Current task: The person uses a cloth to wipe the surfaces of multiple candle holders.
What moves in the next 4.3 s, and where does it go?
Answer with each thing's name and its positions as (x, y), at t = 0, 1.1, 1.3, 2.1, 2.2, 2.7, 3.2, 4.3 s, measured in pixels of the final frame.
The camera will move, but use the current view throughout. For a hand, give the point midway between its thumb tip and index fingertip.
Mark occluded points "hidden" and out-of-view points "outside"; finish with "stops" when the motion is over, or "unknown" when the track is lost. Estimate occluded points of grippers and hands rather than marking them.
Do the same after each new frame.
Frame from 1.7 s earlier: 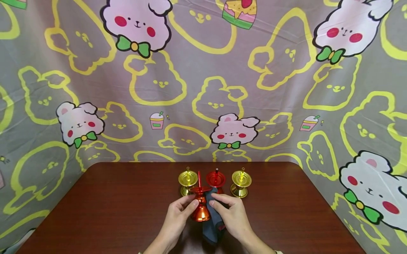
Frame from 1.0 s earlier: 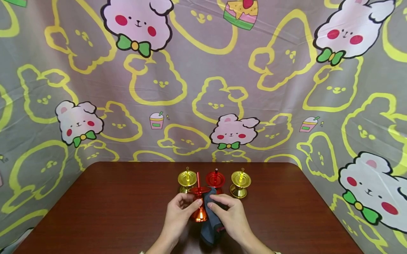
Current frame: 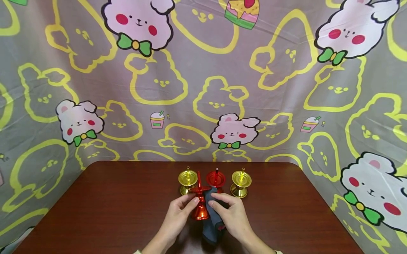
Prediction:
red metallic candle holder: (200, 201) (200, 203) (200, 203) (184, 198) (178, 194) (161, 188) (160, 186) (161, 183)
left hand: (199, 197) (199, 199) (200, 199) (183, 195) (178, 193) (161, 188) (160, 186) (183, 188)
right hand: (209, 199) (208, 201) (208, 201) (212, 201) stops

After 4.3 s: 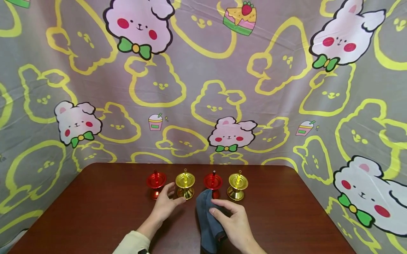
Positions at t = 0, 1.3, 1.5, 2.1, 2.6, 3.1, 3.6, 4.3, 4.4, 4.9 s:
gold metallic candle holder: (185, 186) (186, 190) (187, 195) (188, 213) (188, 213) (190, 215) (191, 215) (191, 213) (192, 212) (194, 210)
dark gray cloth with pink underside: (209, 222) (208, 220) (209, 218) (206, 218) (207, 221) (209, 226) (209, 227) stops
left hand: (179, 191) (187, 188) (188, 191) (189, 211) (189, 212) (192, 214) (194, 218) (196, 216) (197, 215) (196, 210)
right hand: (210, 206) (211, 205) (212, 201) (206, 199) (202, 204) (203, 211) stops

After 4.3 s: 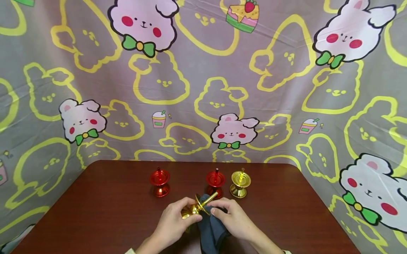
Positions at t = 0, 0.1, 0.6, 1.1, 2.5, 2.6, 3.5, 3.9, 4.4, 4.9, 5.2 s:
gold metallic candle holder: (195, 210) (196, 208) (198, 207) (197, 215) (198, 210) (198, 211) (199, 213) (199, 210) (199, 213) (197, 216) (198, 218)

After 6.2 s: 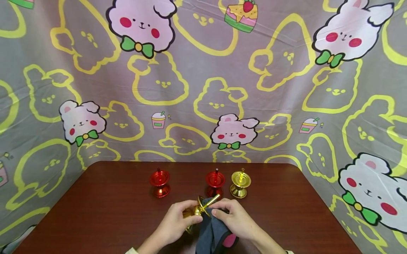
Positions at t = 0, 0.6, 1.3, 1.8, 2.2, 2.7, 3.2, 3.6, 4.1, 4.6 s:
gold metallic candle holder: (197, 212) (198, 212) (196, 220) (197, 217) (197, 216) (196, 214) (196, 208) (194, 200) (198, 198) (198, 201)
dark gray cloth with pink underside: (213, 230) (212, 230) (213, 232) (213, 231) (213, 230) (212, 230) (211, 225) (210, 220) (209, 224) (210, 223)
left hand: (202, 214) (202, 212) (196, 220) (198, 218) (200, 218) (200, 217) (197, 209) (194, 199) (198, 197) (198, 199)
right hand: (208, 211) (209, 211) (209, 216) (209, 214) (208, 213) (209, 213) (211, 203) (215, 196) (209, 199) (206, 202)

